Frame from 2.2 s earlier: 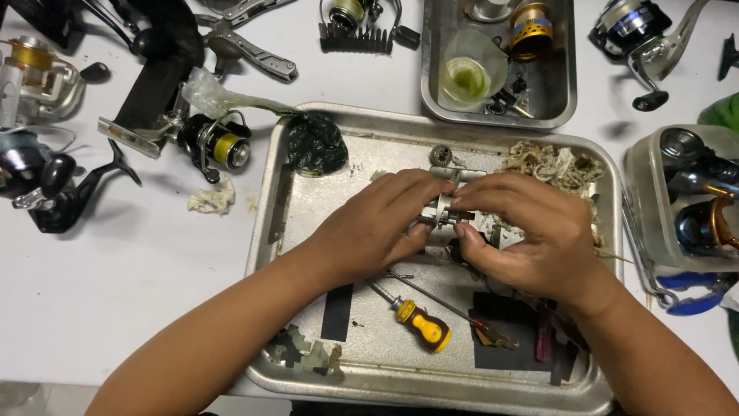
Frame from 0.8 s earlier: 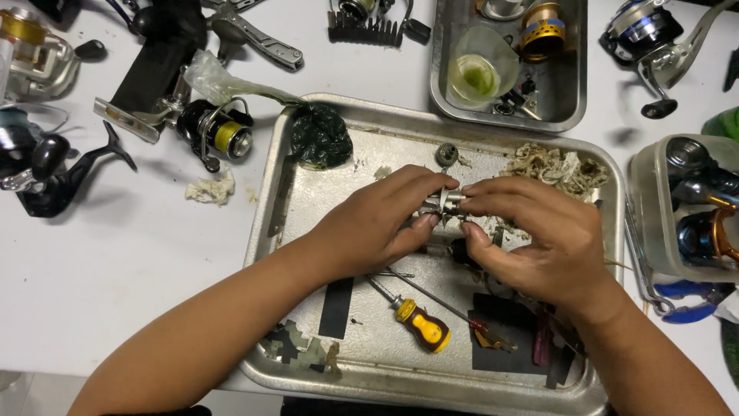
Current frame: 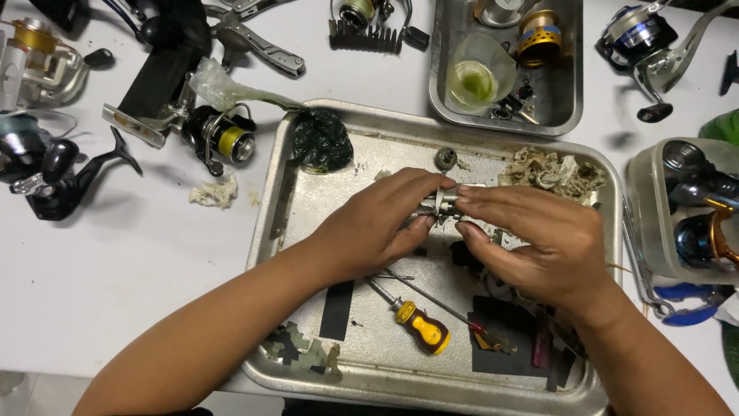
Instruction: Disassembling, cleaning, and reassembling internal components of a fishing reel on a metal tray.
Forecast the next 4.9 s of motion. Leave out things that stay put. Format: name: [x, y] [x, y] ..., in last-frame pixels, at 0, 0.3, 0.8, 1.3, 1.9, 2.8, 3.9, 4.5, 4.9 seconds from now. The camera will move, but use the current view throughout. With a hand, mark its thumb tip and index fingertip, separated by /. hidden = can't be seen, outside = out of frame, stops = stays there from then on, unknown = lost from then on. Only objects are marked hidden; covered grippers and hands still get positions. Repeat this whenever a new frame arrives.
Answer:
right hand: [457, 228]/[461, 208] [459, 228]/[469, 206] [464, 229]/[482, 192] [463, 226]/[475, 198] [464, 224]/[473, 206] [460, 224]/[467, 195] [463, 221]/[467, 200] [461, 221]/[466, 193] [461, 222]/[465, 200]

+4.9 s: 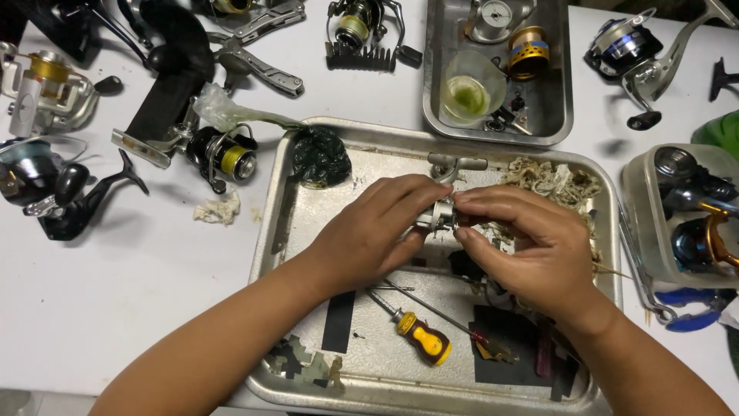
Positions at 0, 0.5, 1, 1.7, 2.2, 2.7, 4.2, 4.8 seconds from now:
silver fishing reel body: [439, 215] [438, 217] [431, 226] [433, 224] [435, 221] [431, 226] [443, 231] [441, 226]
left hand: [422, 236]/[445, 191] [421, 234]/[446, 196] [427, 242]/[448, 200] [425, 242]/[451, 202] [426, 244]/[445, 202] [430, 250]/[445, 199] [436, 253]/[448, 203] [434, 245]/[453, 205]
right hand: [454, 232]/[457, 210] [450, 236]/[451, 213] [451, 246]/[433, 221] [459, 244]/[432, 224] [457, 241]/[431, 230] [453, 241]/[442, 218] [463, 240]/[461, 226] [458, 227]/[461, 220]

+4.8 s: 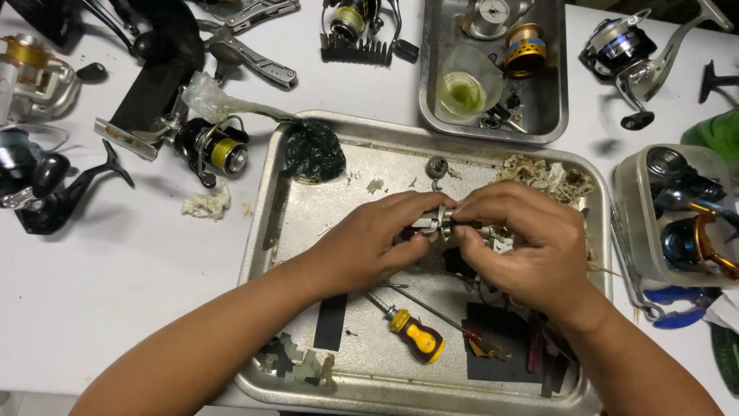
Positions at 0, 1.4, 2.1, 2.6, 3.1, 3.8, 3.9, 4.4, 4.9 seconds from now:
silver fishing reel body: [438, 223] [434, 219] [429, 216] [435, 223] [438, 235] [431, 219] [432, 219] [422, 199] [413, 187]
left hand: [430, 242]/[450, 202] [428, 240]/[449, 196] [417, 236]/[447, 197] [430, 246]/[453, 203] [432, 259]/[451, 216] [422, 240]/[449, 203] [421, 239]/[449, 202] [414, 215]/[436, 182] [406, 200]/[426, 169]
right hand: [455, 224]/[458, 218] [451, 234]/[456, 209] [455, 231]/[458, 218] [453, 233]/[461, 219] [452, 247]/[460, 237] [462, 225]/[462, 225] [463, 225]/[464, 224] [477, 205]/[477, 196] [473, 189]/[468, 179]

